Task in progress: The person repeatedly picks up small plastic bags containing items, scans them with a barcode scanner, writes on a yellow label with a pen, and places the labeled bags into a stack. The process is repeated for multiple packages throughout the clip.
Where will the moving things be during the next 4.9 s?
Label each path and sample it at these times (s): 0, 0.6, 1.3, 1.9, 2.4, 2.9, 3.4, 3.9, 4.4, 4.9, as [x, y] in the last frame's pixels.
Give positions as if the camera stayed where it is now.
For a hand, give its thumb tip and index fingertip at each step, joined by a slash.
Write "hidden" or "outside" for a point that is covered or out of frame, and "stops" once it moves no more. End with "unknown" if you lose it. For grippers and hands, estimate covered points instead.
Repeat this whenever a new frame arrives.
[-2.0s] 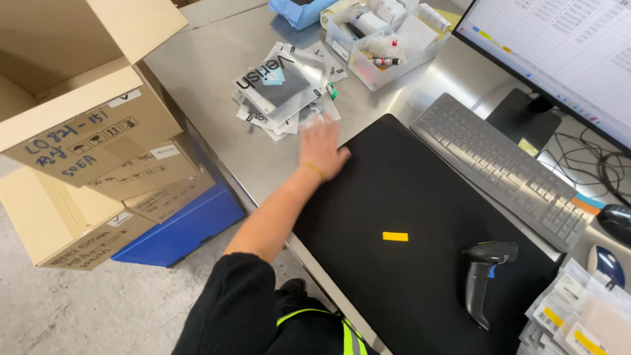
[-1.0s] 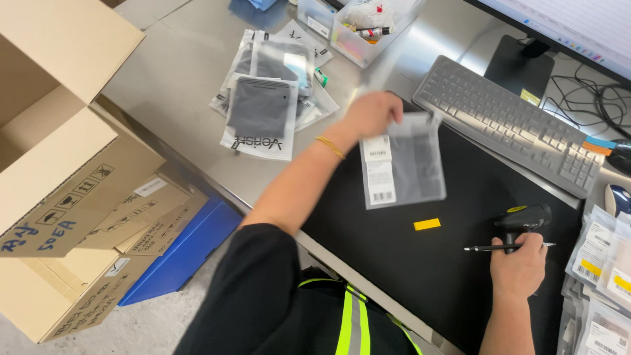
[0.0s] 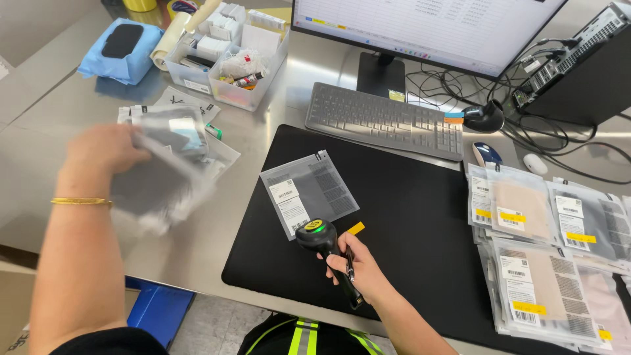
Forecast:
black handheld barcode scanner: [328, 248] [344, 246] [434, 202] [437, 200] [440, 198] [437, 200] [433, 211] stops
black pen: [350, 268] [374, 273] [433, 219] [440, 221] [442, 221] [439, 227] [368, 245] [360, 245] [402, 241] [395, 241]
frosted bag with dark item and Verish tag: [163, 182] [190, 162] [191, 139] stops
frosted bag with dark item and blue-white tag: [177, 133] [177, 133] [177, 133] [95, 95] [203, 167] [203, 176] stops
left hand: [146, 155]/[140, 133] [229, 184]/[218, 171] [248, 188]/[239, 175] [74, 98]/[68, 102] [208, 197]/[182, 186] [352, 271]/[362, 243] [352, 280]/[359, 243] [342, 275]/[352, 247] [342, 269]/[355, 241] [342, 268]/[355, 239]
right hand: [330, 257]/[345, 254] [352, 260]/[365, 257] [424, 223]/[443, 222] [431, 223]/[447, 224] [436, 226]/[449, 225] [436, 222]/[443, 224] [365, 234]/[375, 234] [361, 233]/[370, 233] [370, 231]/[368, 231] [363, 233]/[368, 238]

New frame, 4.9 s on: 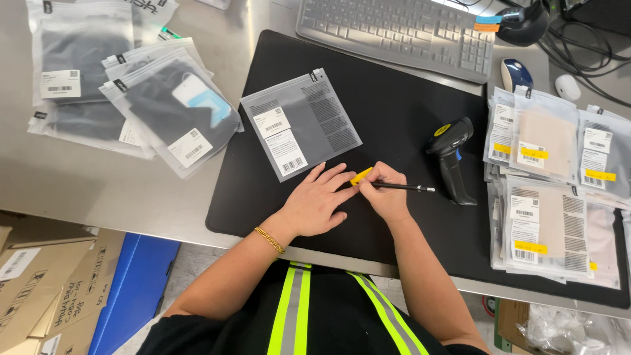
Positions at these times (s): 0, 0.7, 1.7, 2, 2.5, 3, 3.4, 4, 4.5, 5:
black pen: [397, 186] [382, 182] [405, 183] [405, 183] [409, 180] [413, 178] [407, 200] stops
right hand: [363, 178]/[369, 183] [353, 177]/[360, 181] [371, 175]/[377, 180] [372, 174]/[378, 180] [374, 174]/[380, 179] [381, 168]/[387, 174] [391, 168]/[381, 162] [391, 171]/[380, 169] [392, 172]/[382, 175] [394, 172]/[386, 177]

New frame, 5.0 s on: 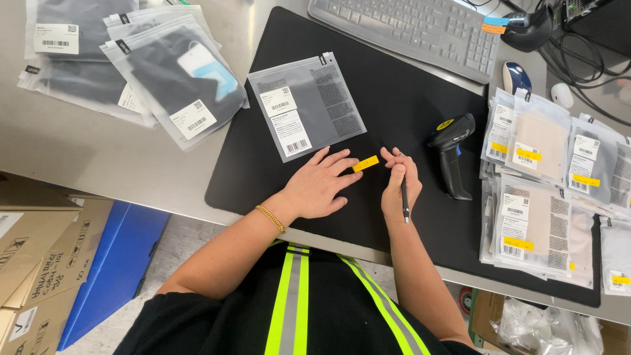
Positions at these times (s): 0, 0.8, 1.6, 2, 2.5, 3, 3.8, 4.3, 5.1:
black pen: [404, 193] [402, 194] [392, 198] [356, 145] [353, 114] [375, 140] outside outside [429, 174]
frosted bag with dark item and long white label: [307, 106] [307, 106] [307, 106] [307, 106] [301, 110] [315, 102] outside outside hidden
frosted bag with dark item and blue-white tag: [176, 82] [176, 82] [176, 82] [176, 82] [176, 82] [176, 82] [176, 82] [176, 82] [171, 62]
yellow sticky label: [366, 164] [366, 164] [362, 172] [314, 138] [294, 142] [299, 143] [611, 221] [609, 235] hidden
left hand: [343, 202]/[360, 174] [343, 202]/[359, 174] [343, 203]/[357, 176] [335, 206]/[344, 176] [321, 184]/[308, 151] [297, 157]/[274, 122] [390, 170]/[394, 146] [298, 157]/[282, 131] [147, 78]/[134, 80]
right hand: [398, 161]/[388, 165] [396, 161]/[387, 167] [373, 172]/[391, 178] [330, 134]/[348, 127] [343, 111]/[366, 102] [347, 117]/[373, 118] outside outside [415, 170]/[439, 170]

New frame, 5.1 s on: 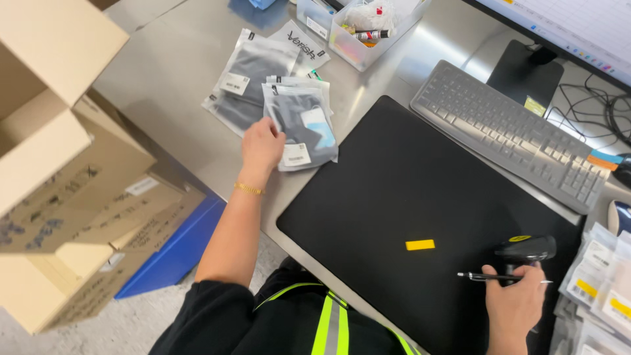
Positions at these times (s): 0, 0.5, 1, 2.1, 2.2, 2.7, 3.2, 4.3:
black handheld barcode scanner: [521, 258] [513, 258] [510, 245] [392, 218] [384, 211] [504, 240] [513, 245] [513, 245]
black pen: [501, 278] [493, 278] [486, 264] [417, 250] [408, 246] [486, 260] [452, 270] [449, 259]
frosted bag with dark item and blue-white tag: [301, 125] [372, 148] [363, 139] [366, 154] stops
left hand: [282, 132]/[274, 132] [352, 161]/[350, 138] [401, 175]/[403, 171] [344, 242]/[348, 205] [348, 241]/[350, 205] [393, 273]/[417, 249] [388, 262]/[411, 240] [391, 262]/[417, 240]
right hand: [485, 269]/[514, 278] [489, 270]/[514, 276] [482, 258]/[506, 261] [391, 229]/[404, 232] [384, 226]/[397, 227] [479, 248]/[504, 255] [429, 236]/[414, 235] [419, 239]/[423, 245]

